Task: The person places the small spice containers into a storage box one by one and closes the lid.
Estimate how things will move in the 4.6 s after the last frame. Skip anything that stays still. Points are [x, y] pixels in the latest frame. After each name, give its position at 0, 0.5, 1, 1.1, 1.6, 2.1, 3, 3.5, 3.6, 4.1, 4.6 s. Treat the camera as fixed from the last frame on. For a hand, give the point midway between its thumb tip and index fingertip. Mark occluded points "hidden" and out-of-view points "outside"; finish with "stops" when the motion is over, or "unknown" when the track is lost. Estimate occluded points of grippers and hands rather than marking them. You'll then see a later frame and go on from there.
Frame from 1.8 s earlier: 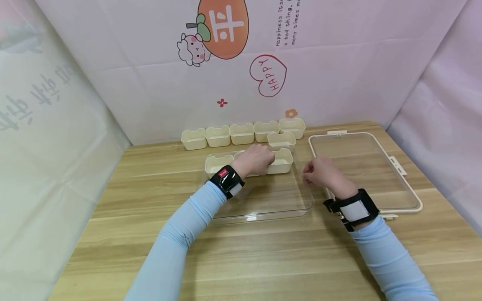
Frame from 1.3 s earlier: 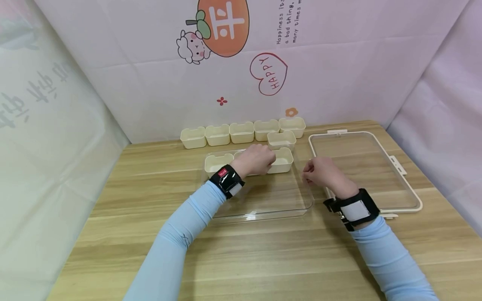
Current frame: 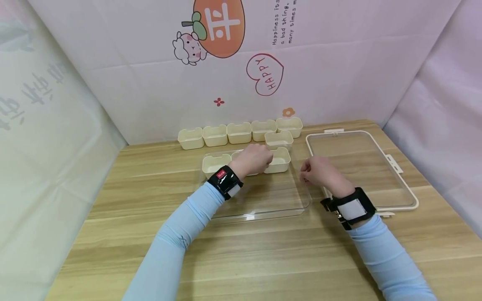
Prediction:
left hand: [268, 163] [267, 163] [269, 166] [269, 166] [272, 161] [272, 140] [274, 142] [277, 142] [277, 142] [271, 140] [262, 136]

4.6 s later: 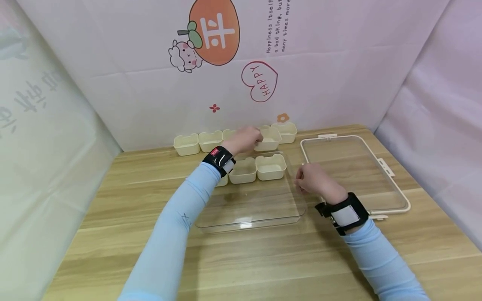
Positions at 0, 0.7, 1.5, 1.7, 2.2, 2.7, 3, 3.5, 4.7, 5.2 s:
small cream spice container: [267, 139] [247, 136] [230, 139] [225, 141] [219, 149] [214, 161] [212, 168] [215, 180] [215, 190] [214, 191]
left hand: [258, 141] [235, 143] [221, 149] [218, 151] [214, 159] [208, 172] [206, 178] [206, 189] [205, 197] [204, 199]

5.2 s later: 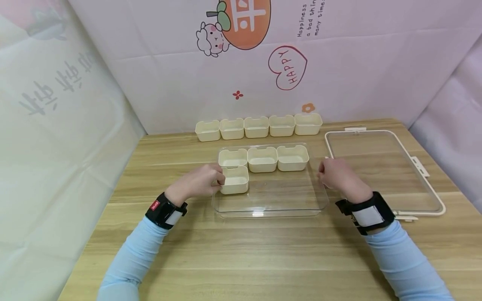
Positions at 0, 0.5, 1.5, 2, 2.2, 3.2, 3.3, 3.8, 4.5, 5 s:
small cream spice container: [234, 180] [234, 179] [237, 180] [239, 181] [242, 186] stops
left hand: [225, 188] [225, 187] [228, 188] [228, 187] [230, 186] [212, 132] [212, 132] [212, 135] [209, 138] [213, 138]

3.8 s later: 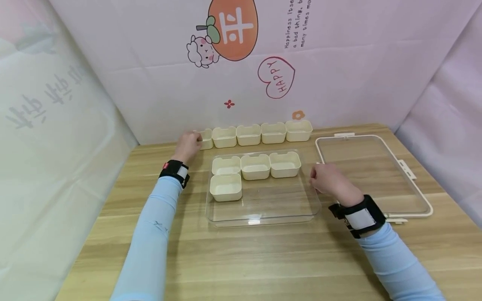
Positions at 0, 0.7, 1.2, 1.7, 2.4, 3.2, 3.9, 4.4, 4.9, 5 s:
small cream spice container: [202, 140] [202, 140] [203, 144] [204, 145] [210, 143] [228, 150] [245, 159] [258, 168] [265, 178] [265, 180]
left hand: [205, 143] [202, 146] [206, 146] [207, 146] [213, 146] [226, 156] [241, 164] [254, 170] [260, 179] [261, 182]

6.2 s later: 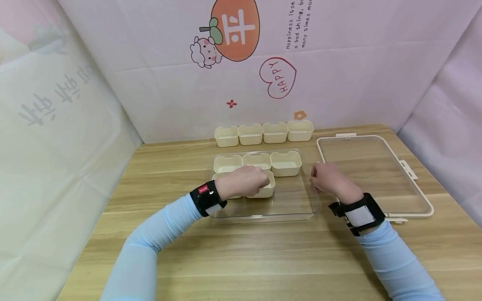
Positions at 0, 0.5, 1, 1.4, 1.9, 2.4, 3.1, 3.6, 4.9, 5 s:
left hand: [260, 184] [261, 186] [260, 186] [259, 187] [260, 189] [258, 189] [258, 189] [258, 189] [239, 152] [235, 146]

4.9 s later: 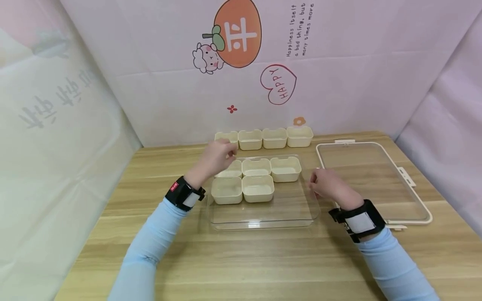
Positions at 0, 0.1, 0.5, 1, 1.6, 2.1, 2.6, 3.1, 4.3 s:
small cream spice container: [227, 138] [227, 138] [227, 138] [229, 141] [229, 142] [229, 141] [229, 141] [228, 138] [247, 137]
left hand: [240, 157] [235, 150] [226, 142] [224, 142] [226, 144] [227, 144] [227, 144] [228, 141] [244, 146]

